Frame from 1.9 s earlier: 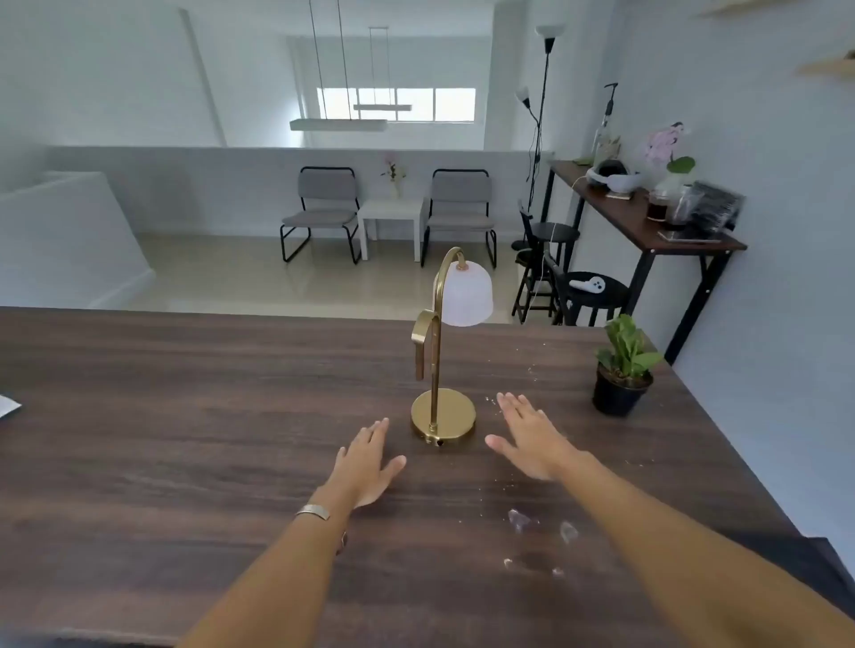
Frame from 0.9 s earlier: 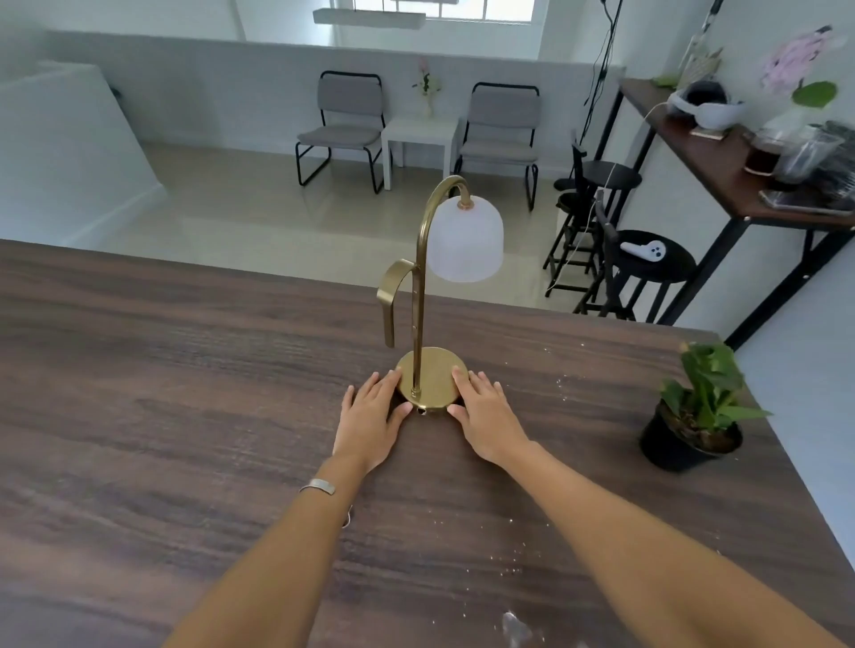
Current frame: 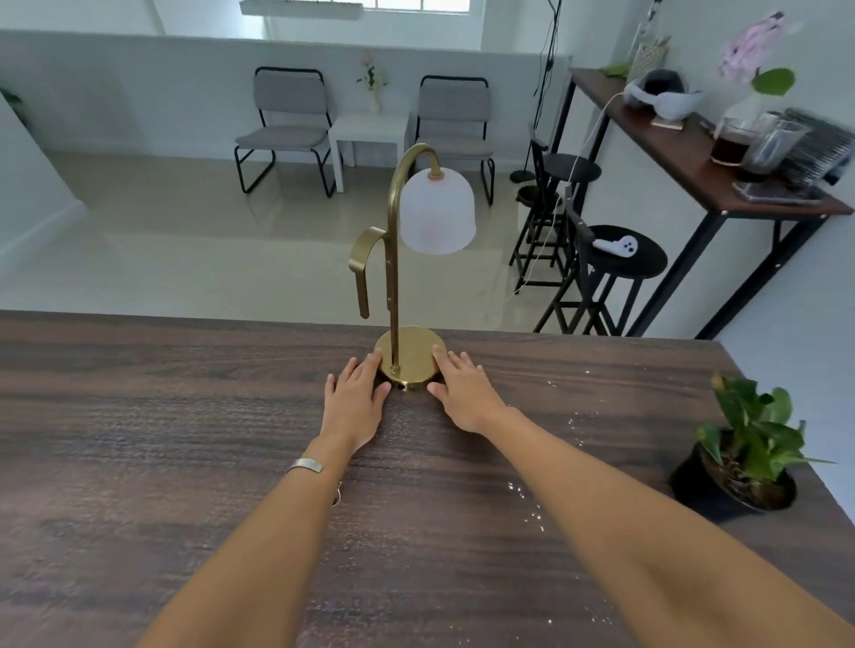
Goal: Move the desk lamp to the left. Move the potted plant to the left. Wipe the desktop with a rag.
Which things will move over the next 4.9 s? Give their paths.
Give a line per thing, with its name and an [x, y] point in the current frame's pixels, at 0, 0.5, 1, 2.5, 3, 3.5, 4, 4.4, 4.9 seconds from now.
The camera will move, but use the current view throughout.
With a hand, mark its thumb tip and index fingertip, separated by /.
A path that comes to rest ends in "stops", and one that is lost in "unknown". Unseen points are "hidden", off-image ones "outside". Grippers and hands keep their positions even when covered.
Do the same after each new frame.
small green plant in black pot: [741, 461] [741, 461] [739, 467] [404, 395] stops
left hand: [384, 381]/[376, 349] [536, 458]/[536, 417] [737, 511]/[708, 478] [404, 452]/[376, 413] [447, 646]/[433, 581] outside/[439, 585] outside/[424, 588] outside/[412, 597] outside/[356, 599]
right hand: [433, 382]/[440, 343] [632, 529]/[634, 493] [781, 526]/[788, 488] [446, 449]/[459, 402] outside outside/[715, 616] outside outside outside/[461, 602]

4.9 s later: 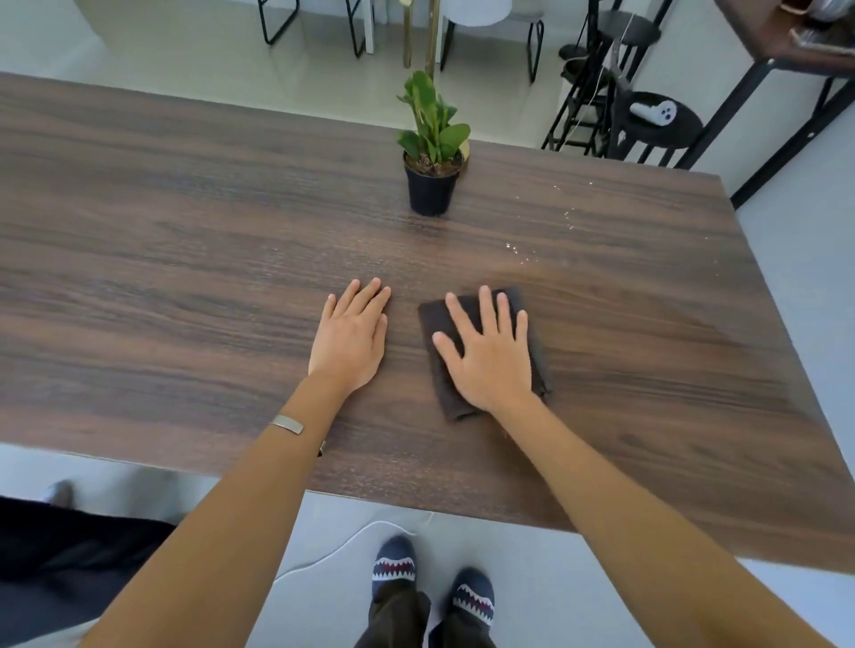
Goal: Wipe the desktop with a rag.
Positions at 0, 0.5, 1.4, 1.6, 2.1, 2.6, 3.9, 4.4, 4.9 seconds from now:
dark gray rag: [482, 353] [535, 306] [435, 456] [562, 399] [437, 469] [451, 379] [611, 414] [648, 300] [705, 278]
left hand: [381, 314]/[384, 287] [356, 312]/[360, 285] [312, 315]/[317, 287] [314, 314]/[319, 286] [306, 315]/[313, 288] [304, 316]/[311, 289] [508, 319]/[500, 283] [541, 301]/[509, 267] [542, 300]/[509, 267]
right hand: [444, 335]/[458, 298] [487, 284]/[513, 260] [370, 455]/[360, 407] [500, 386]/[500, 345] [369, 475]/[358, 427] [389, 371]/[401, 329] [581, 377]/[585, 342] [638, 268]/[652, 247] [695, 233]/[708, 220]

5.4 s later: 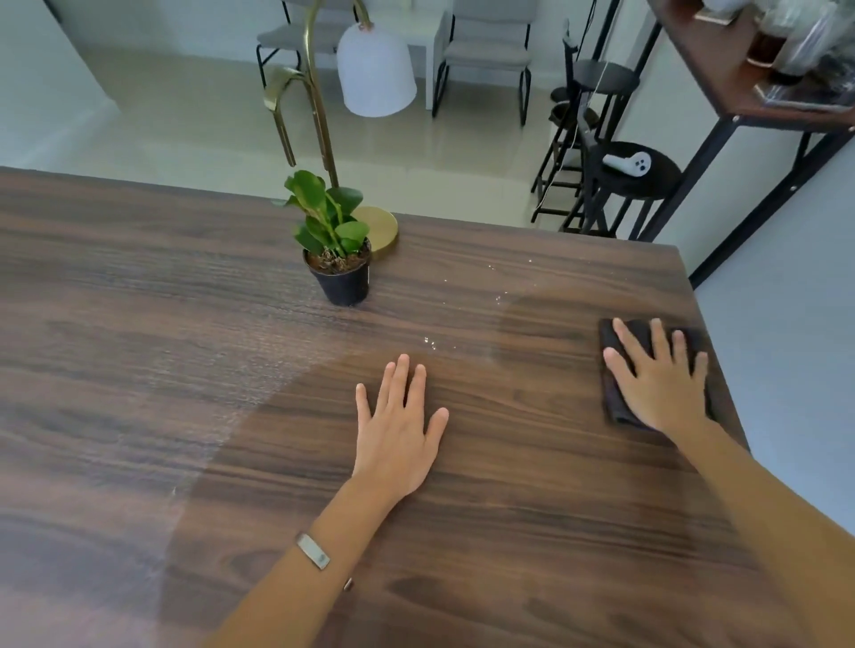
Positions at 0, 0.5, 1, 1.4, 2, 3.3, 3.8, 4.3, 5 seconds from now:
dark gray rag: [655, 374] [555, 379] [492, 349] [466, 252] [559, 290] [418, 448] [348, 466] [546, 410] [538, 264]
left hand: [439, 405]/[416, 360] [363, 352]/[348, 326] [362, 351]/[348, 325] [359, 353]/[345, 326] [361, 350]/[347, 324] [277, 367]/[269, 344] [252, 360]/[258, 340] [436, 325]/[445, 302] [490, 302]/[476, 273]
right hand: [613, 350]/[623, 323] [516, 368]/[507, 337] [452, 344]/[443, 316] [433, 234]/[442, 217] [523, 272]/[532, 251] [376, 450]/[361, 410] [293, 466]/[291, 418] [499, 389]/[514, 351] [502, 250]/[506, 228]

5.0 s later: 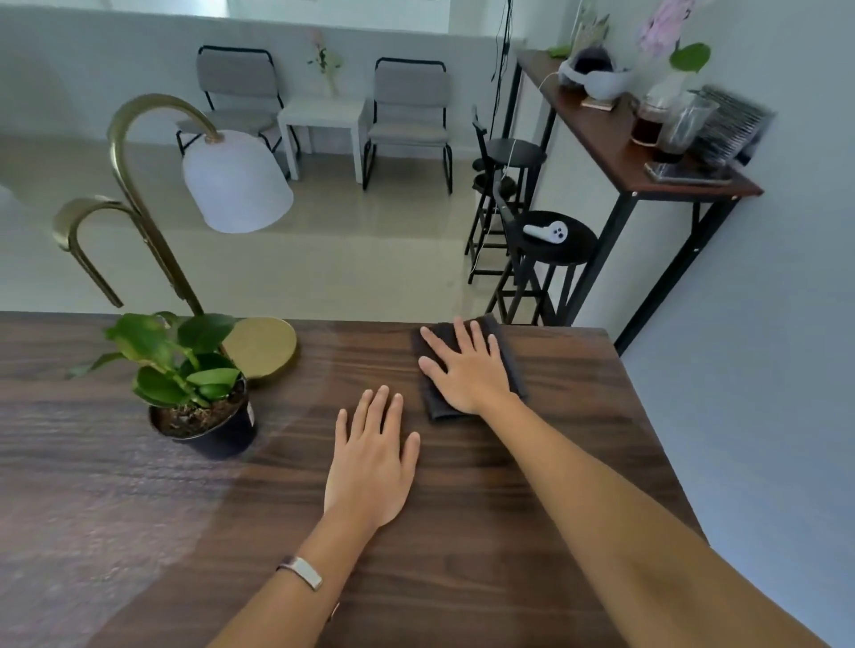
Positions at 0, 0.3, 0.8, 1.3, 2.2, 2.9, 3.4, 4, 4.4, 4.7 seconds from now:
small green plant in black pot: [194, 394] [194, 394] [194, 394] [194, 394] [194, 394] [51, 413] [12, 418] stops
dark gray rag: [466, 367] [591, 357] [630, 439] [572, 492] [406, 393] [298, 456] [306, 447] [233, 473] [380, 489] [313, 546]
left hand: [412, 430]/[395, 391] [412, 428]/[396, 392] [416, 430]/[400, 394] [416, 433]/[399, 395] [226, 446]/[82, 432] [106, 441]/outside [95, 482]/outside [32, 531]/[32, 498] [13, 541]/[30, 511] [195, 406]/[185, 367]
right hand: [424, 356]/[428, 327] [560, 336]/[569, 316] [585, 411]/[592, 376] [524, 487]/[517, 438] [360, 380]/[376, 348] [239, 451]/[258, 403] [250, 440]/[274, 394] [169, 469]/[195, 418] [329, 480]/[339, 430] [258, 544]/[259, 483]

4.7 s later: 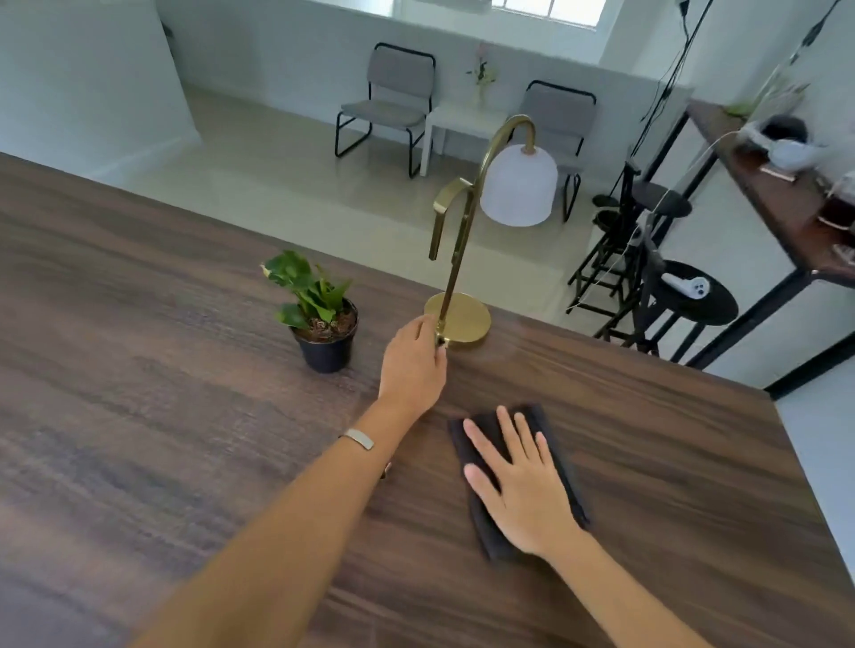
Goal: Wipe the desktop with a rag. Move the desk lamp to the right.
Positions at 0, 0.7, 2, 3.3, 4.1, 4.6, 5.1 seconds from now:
brass desk lamp with white shade: [464, 234] [444, 212] [405, 217] stops
dark gray rag: [517, 481] [571, 366] [619, 415] outside outside hidden hidden
left hand: [439, 345]/[433, 314] [421, 269]/[433, 261] [416, 361]/[405, 331] [442, 495]/[431, 458] outside/[643, 635] [409, 321]/[392, 306] [412, 327]/[386, 303]
right hand: [474, 465]/[475, 420] [539, 348]/[547, 325] [583, 390]/[594, 366] outside outside [509, 375]/[501, 364] [426, 295]/[423, 278]

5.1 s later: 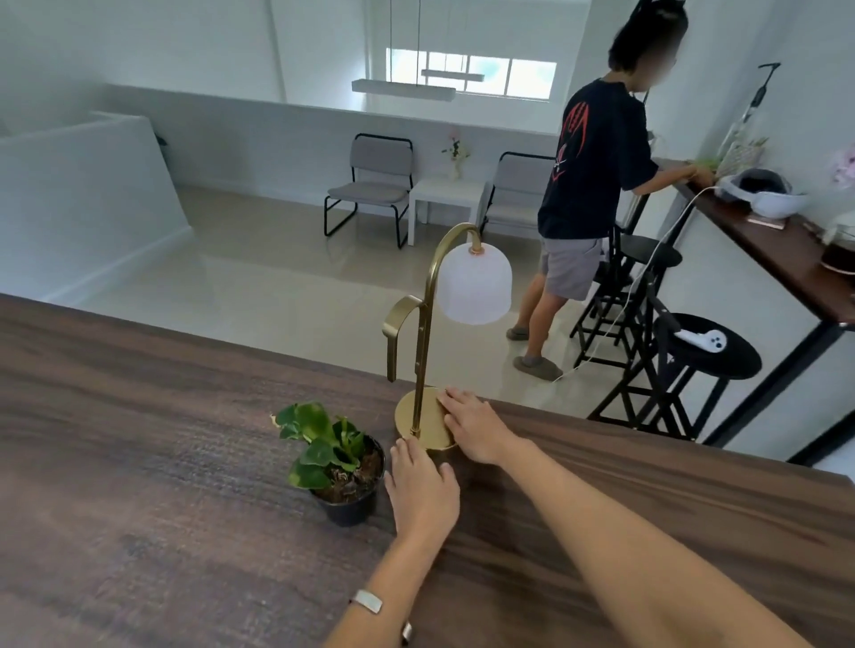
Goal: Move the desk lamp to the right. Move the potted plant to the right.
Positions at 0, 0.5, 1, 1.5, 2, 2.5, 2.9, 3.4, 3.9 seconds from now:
brass desk lamp with white shade: [423, 341] [474, 369] [559, 392] [817, 442] outside outside stops
small green plant in black pot: [338, 469] [338, 469] [338, 469] [338, 469] [338, 469] [338, 469] [338, 469] [345, 463] [495, 433]
left hand: [439, 457]/[405, 429] [453, 466]/[427, 432] [520, 494]/[498, 447] [761, 547]/[720, 499] [848, 535]/[795, 492] [816, 534]/[767, 471] [477, 517]/[442, 484] [347, 523]/[318, 498] [489, 472]/[469, 444]
right hand: [448, 414]/[441, 390] [506, 452]/[498, 440] [561, 499]/[559, 462] [801, 556]/[790, 515] outside outside [570, 488]/[567, 460] [386, 470]/[371, 462] [528, 466]/[527, 445]

